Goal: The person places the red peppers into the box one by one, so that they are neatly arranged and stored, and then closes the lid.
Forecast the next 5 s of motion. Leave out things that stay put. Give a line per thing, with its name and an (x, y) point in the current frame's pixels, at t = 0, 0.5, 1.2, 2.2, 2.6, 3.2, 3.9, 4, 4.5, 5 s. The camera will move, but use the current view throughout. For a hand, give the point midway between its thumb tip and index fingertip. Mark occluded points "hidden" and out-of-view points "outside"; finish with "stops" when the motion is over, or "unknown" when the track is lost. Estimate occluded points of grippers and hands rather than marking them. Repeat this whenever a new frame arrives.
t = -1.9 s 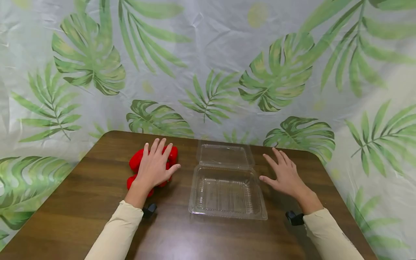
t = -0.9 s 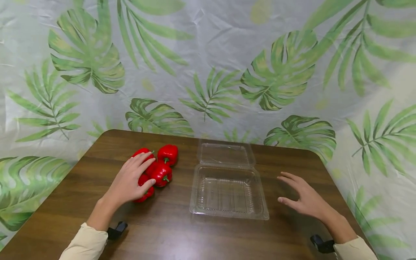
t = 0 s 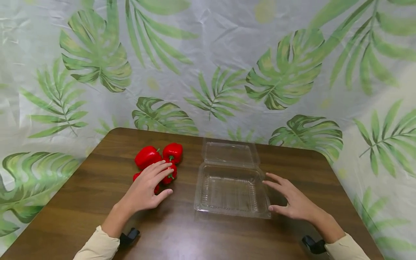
red bell pepper: (145, 184) (145, 184) (145, 184) (140, 190) (139, 190) (141, 190) (142, 191) (143, 190) (148, 186) (159, 182)
left hand: (175, 180) (177, 179) (151, 178) (149, 188) (146, 190) (146, 190) (148, 190) (149, 190) (153, 186) (163, 181)

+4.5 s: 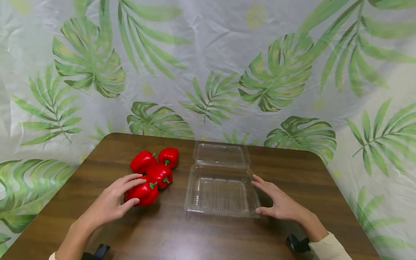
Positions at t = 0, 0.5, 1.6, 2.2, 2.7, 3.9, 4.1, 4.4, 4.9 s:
red bell pepper: (142, 191) (152, 186) (186, 170) (202, 169) (213, 176) (223, 184) (224, 185) (226, 186) (228, 185)
left hand: (147, 191) (157, 185) (192, 167) (208, 164) (218, 172) (229, 180) (230, 180) (233, 181) (235, 180)

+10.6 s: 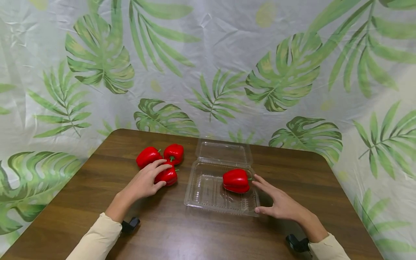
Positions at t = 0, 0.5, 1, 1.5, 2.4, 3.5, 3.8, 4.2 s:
red bell pepper: (164, 176) (165, 176) (165, 175) (166, 177) (175, 179) (185, 175) (191, 175) (197, 179)
left hand: (172, 174) (172, 174) (172, 175) (173, 176) (180, 180) (191, 176) (196, 175) (204, 180)

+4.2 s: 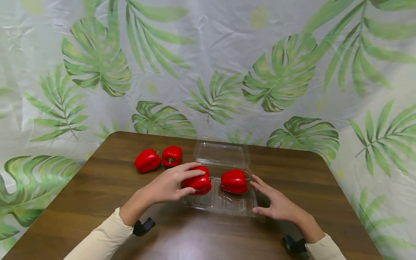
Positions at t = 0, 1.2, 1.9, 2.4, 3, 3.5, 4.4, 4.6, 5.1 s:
red bell pepper: (196, 181) (226, 194) (231, 198) stops
left hand: (202, 181) (233, 193) (238, 198) (239, 200) (240, 201) (239, 200) (176, 150) (157, 144) (150, 146)

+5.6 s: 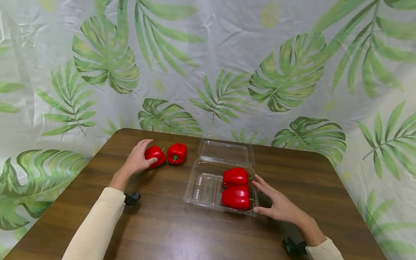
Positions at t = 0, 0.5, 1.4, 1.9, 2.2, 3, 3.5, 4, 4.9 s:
red bell pepper: (153, 157) (154, 157) (153, 158) (150, 157) (155, 150) (176, 155) (190, 165) (203, 170) (208, 173)
left hand: (158, 149) (161, 151) (159, 154) (155, 152) (160, 146) (180, 155) (195, 164) (210, 169) (216, 172)

